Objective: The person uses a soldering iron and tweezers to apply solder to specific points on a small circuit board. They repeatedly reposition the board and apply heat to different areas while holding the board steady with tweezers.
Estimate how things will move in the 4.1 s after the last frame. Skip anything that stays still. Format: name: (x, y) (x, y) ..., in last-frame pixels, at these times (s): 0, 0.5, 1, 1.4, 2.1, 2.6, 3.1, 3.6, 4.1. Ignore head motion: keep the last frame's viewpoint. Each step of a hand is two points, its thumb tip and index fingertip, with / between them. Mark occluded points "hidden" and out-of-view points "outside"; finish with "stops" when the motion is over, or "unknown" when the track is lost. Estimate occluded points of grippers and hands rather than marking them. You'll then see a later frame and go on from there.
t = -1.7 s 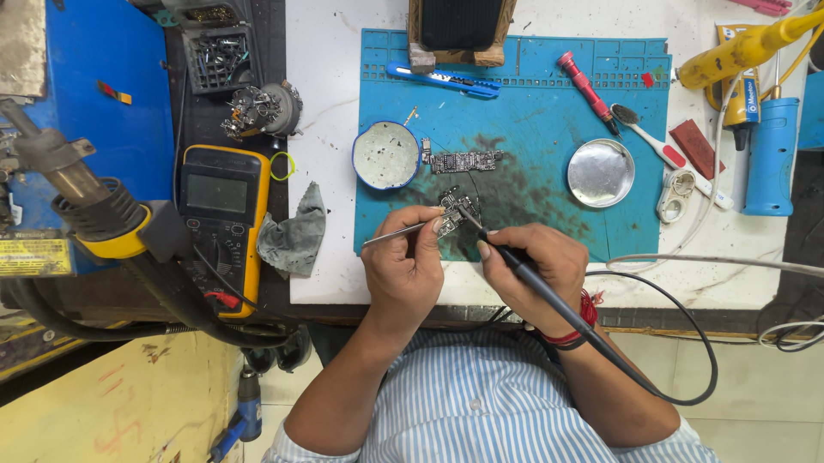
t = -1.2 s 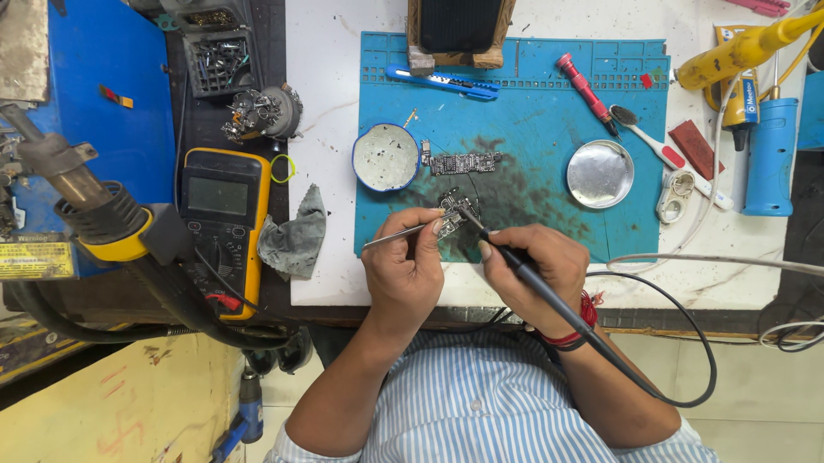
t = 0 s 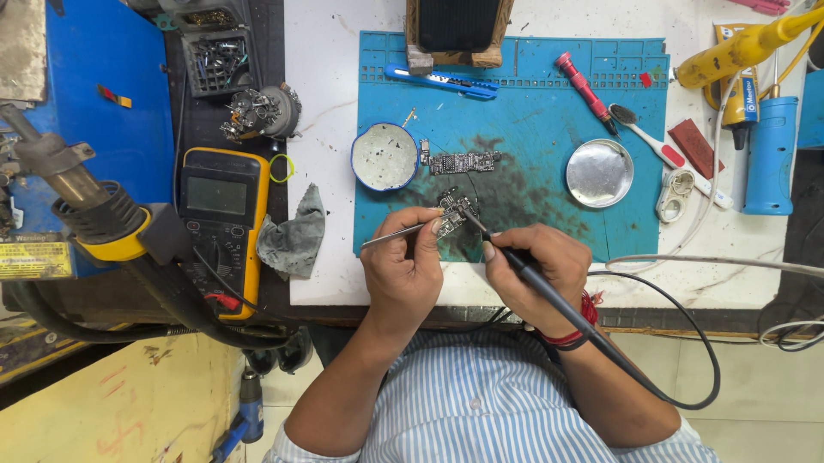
black soldering iron: (533, 278) (532, 279) (532, 276) (532, 276) (530, 277) (529, 279) (529, 277) (535, 259) (479, 228)
metal tweezers: (403, 230) (403, 231) (404, 231) (404, 231) (404, 231) (404, 232) (402, 225) (400, 204) (382, 188)
small circuit board with metal shields: (451, 215) (451, 214) (450, 216) (450, 216) (450, 215) (449, 215) (449, 214) (449, 201) (436, 197)
left hand: (435, 219)/(434, 213) (435, 219)/(434, 213) (435, 219)/(434, 213) (436, 220)/(435, 213) (436, 220)/(434, 213) (436, 220)/(435, 213) (432, 215)/(430, 209) (431, 196)/(428, 192) (417, 181)/(411, 174)
right hand: (491, 248)/(499, 239) (490, 248)/(498, 240) (489, 247)/(498, 238) (488, 245)/(497, 236) (485, 247)/(496, 237) (486, 248)/(495, 238) (488, 245)/(497, 238) (489, 219)/(498, 206) (461, 215)/(456, 175)

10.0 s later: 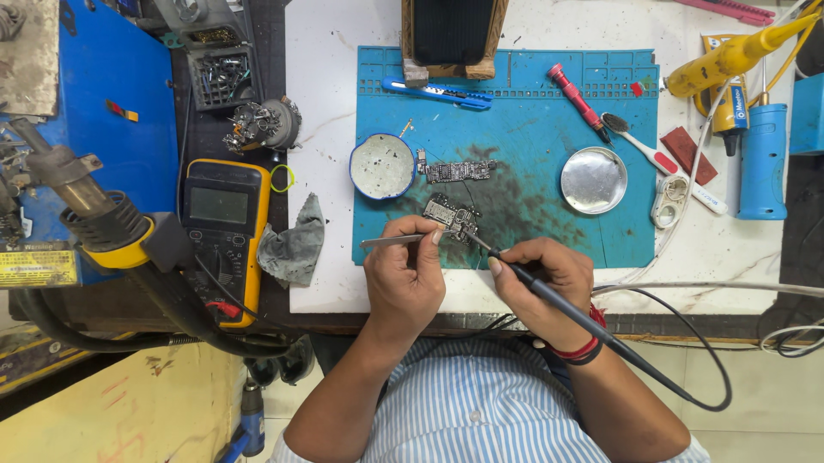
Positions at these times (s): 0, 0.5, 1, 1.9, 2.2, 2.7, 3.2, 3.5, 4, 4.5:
black soldering iron: (539, 288) (541, 290) (546, 287) (543, 292) (540, 293) (537, 294) (545, 285) (488, 270) (487, 266) (526, 271)
metal tweezers: (406, 238) (406, 238) (387, 261) (405, 237) (406, 241) (408, 240) (406, 237) (367, 242) (372, 245) (379, 238)
small circuit board with metal shields: (449, 216) (449, 216) (449, 216) (449, 216) (449, 216) (449, 216) (449, 216) (442, 216) (466, 216) (470, 215)
left hand: (436, 230)/(430, 226) (435, 230)/(429, 226) (420, 252)/(411, 241) (438, 231)/(434, 226) (439, 234)/(435, 230) (441, 233)/(435, 229) (436, 233)/(434, 228) (406, 232)/(397, 224) (409, 235)/(398, 225) (416, 232)/(410, 224)
right hand: (497, 262)/(506, 257) (498, 263)/(508, 258) (504, 258)/(515, 252) (498, 264)/(509, 259) (495, 266)/(507, 261) (495, 266)/(506, 261) (500, 254)/(502, 238) (481, 257)/(464, 214) (466, 248)/(473, 208) (495, 251)/(510, 214)

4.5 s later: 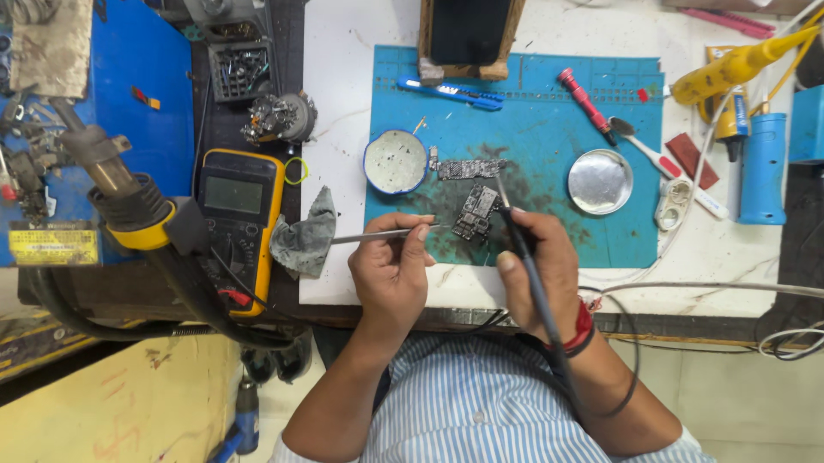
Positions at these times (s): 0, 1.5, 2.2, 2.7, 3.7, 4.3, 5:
black soldering iron: (530, 270) (544, 288) (542, 288) (539, 285) stops
metal tweezers: (386, 234) (409, 241) stops
left hand: (424, 230)/(417, 221) (439, 234)/(434, 229) stops
right hand: (501, 250)/(516, 214) (499, 264)/(508, 257) (495, 263)/(505, 256) stops

